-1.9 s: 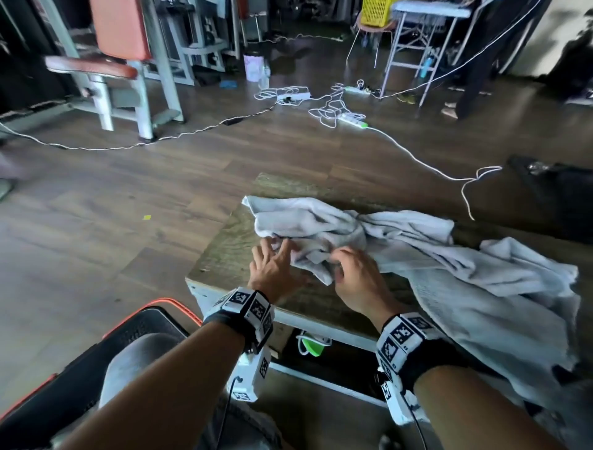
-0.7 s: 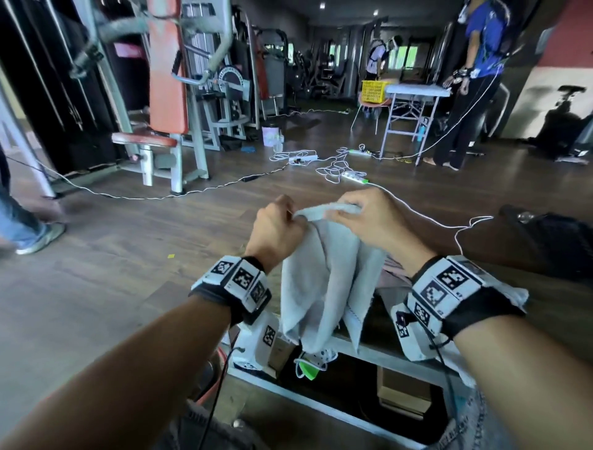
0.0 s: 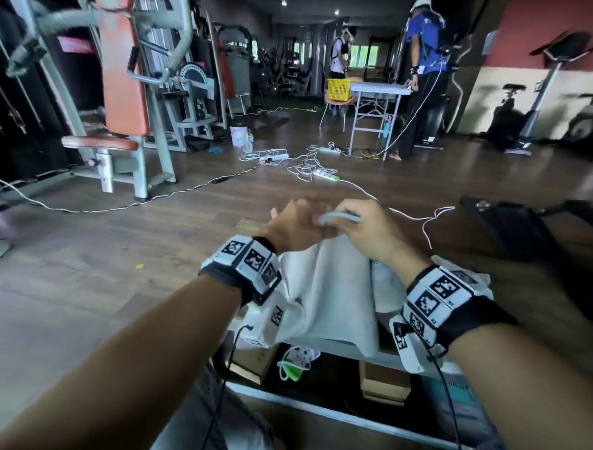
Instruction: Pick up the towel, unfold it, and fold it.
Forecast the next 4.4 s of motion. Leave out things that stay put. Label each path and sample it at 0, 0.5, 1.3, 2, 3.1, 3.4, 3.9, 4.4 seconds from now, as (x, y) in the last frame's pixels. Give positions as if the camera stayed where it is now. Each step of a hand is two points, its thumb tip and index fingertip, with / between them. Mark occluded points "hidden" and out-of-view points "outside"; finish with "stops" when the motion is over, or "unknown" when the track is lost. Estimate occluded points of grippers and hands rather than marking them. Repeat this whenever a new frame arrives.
light grey towel with checkered stripe: (329, 288) (309, 265) (332, 293) (318, 288) (309, 179) (307, 244) (303, 281) (306, 297)
left hand: (343, 234)/(333, 223) (311, 211)/(305, 193) (327, 201)/(323, 200) (261, 171)/(254, 178) (256, 141)/(261, 140) (249, 231)/(249, 236) (244, 278)/(246, 289) (242, 274)/(247, 277)
right hand: (330, 219)/(334, 224) (346, 210)/(353, 218) (335, 198)/(339, 200) (382, 195)/(395, 214) (361, 173)/(362, 190) (351, 248)/(356, 260) (360, 283)/(374, 298) (365, 271)/(368, 281)

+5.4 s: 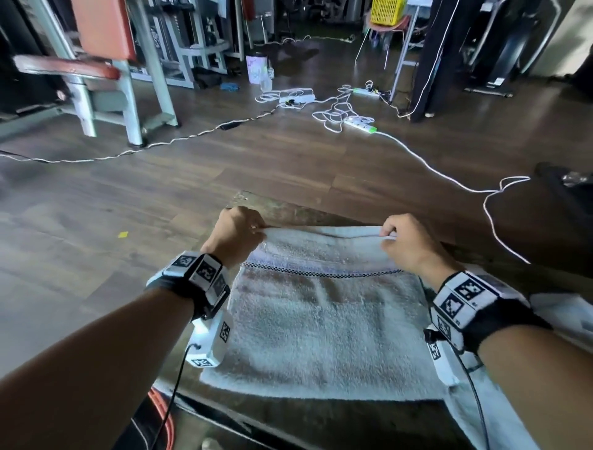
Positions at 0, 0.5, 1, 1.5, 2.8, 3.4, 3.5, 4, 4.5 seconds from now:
light grey towel with checkered stripe: (324, 315) (328, 369) (369, 385) (361, 382) (359, 385) (360, 385) (362, 385) (362, 391) (372, 365)
left hand: (263, 236)/(266, 232) (333, 332)/(336, 293) (406, 325)/(404, 326) (390, 328)/(389, 324) (385, 336)/(398, 336) (380, 336)/(397, 331) (378, 337)/(394, 332) (416, 354)/(401, 336) (367, 326)/(368, 316)
right hand: (387, 244)/(383, 243) (384, 348)/(381, 348) (401, 344)/(417, 339) (401, 336)/(404, 330) (410, 327)/(414, 325) (409, 331)/(401, 318) (407, 335)/(402, 322) (421, 316)/(420, 316) (485, 302)/(474, 296)

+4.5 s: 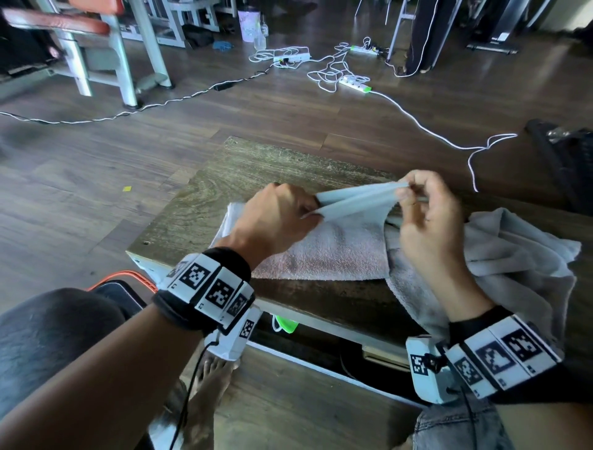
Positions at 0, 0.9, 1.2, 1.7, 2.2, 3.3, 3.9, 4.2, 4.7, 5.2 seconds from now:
light grey towel with checkered stripe: (324, 241) (302, 180) (280, 89) (264, 255) (272, 232) (296, 151) (298, 262) stops
left hand: (321, 214)/(324, 210) (165, 52)/(167, 39) outside (158, 279)/(162, 276) (190, 204)/(189, 207) (193, 121)/(177, 119) (219, 275)/(194, 299) (212, 272)/(182, 295) (194, 266)/(184, 274) (235, 303)/(241, 291)
right hand: (404, 189)/(397, 185) (492, 56)/(483, 57) outside (379, 272)/(371, 280) (351, 188)/(343, 194) (428, 136)/(416, 128) (383, 290)/(389, 297) (384, 283)/(393, 300) (384, 300)/(398, 288) (358, 296)/(355, 283)

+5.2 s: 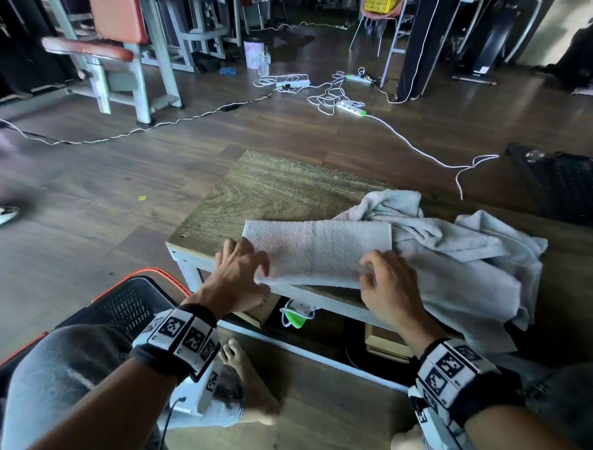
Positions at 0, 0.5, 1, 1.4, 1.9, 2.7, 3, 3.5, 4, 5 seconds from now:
light grey towel with checkered stripe: (317, 252) (314, 255) (314, 253) (313, 252) (313, 252) (315, 253) (314, 254) (302, 233) (278, 229) (278, 240)
left hand: (264, 282)/(269, 272) (316, 241)/(310, 224) (309, 239)/(304, 218) (291, 239)/(282, 217) (278, 237)/(268, 217) (256, 236)/(245, 219) (257, 237)/(245, 220) (256, 242)/(252, 217) (251, 252)/(248, 240) (250, 235)/(241, 253)
right hand: (366, 277)/(363, 267) (316, 251)/(318, 232) (322, 246)/(326, 222) (327, 246)/(348, 219) (341, 245)/(367, 220) (373, 249)/(393, 228) (375, 252)/(398, 262) (360, 192)/(362, 188) (291, 247)/(286, 243) (310, 259)/(306, 256)

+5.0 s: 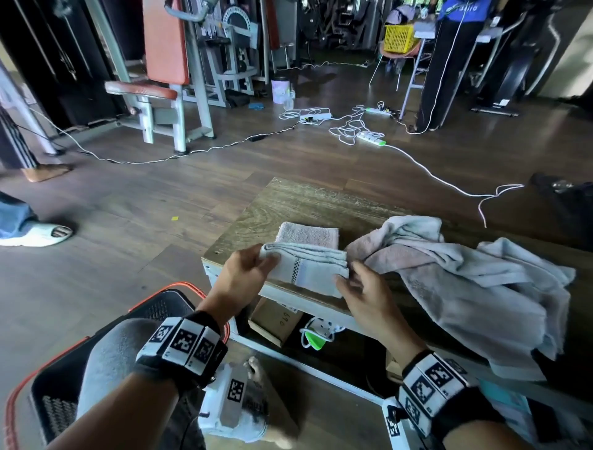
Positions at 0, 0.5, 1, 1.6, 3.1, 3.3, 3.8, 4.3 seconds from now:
light grey towel with checkered stripe: (306, 258) (298, 270) (291, 267) (290, 252) (298, 255) (295, 258) stops
left hand: (281, 252)/(272, 269) (273, 237)/(269, 252) (271, 231)/(262, 228) (304, 289)/(302, 255) (290, 242)/(298, 227) (293, 257)/(294, 236) (295, 265)/(293, 234) (284, 252)/(284, 231)
right hand: (335, 277)/(331, 274) (326, 248)/(337, 262) (314, 248)/(318, 242) (310, 274)/(308, 261) (298, 256)/(300, 240) (299, 266)/(304, 244) (283, 248)/(289, 237) (295, 254)/(304, 235)

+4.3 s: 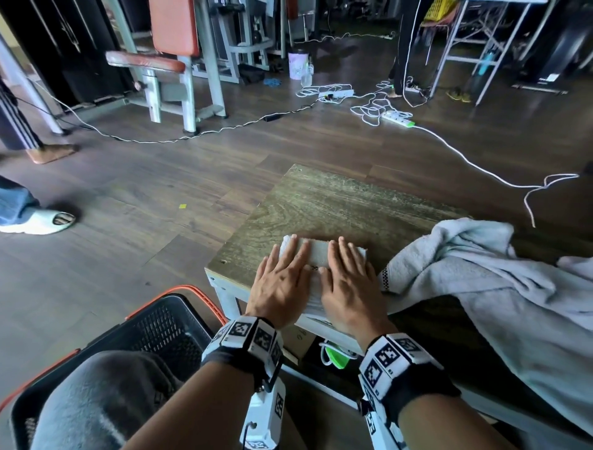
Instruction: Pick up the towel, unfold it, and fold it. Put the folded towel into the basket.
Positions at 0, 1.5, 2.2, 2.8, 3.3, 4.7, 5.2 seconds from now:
light grey towel with checkered stripe: (318, 272) (313, 311) (189, 333) (80, 425) (156, 359) (107, 409) hidden
left hand: (308, 265)/(308, 237) (311, 294)/(301, 282) (183, 284)/(167, 274) (57, 418)/(60, 404) (136, 373)/(145, 366) (99, 283)/(98, 290) (222, 263)/(229, 279)
right hand: (323, 269)/(332, 241) (332, 318)/(341, 288) (255, 271)/(286, 233) (133, 371)/(135, 339) (169, 345)/(171, 336) (127, 279)/(135, 284) (237, 274)/(248, 271)

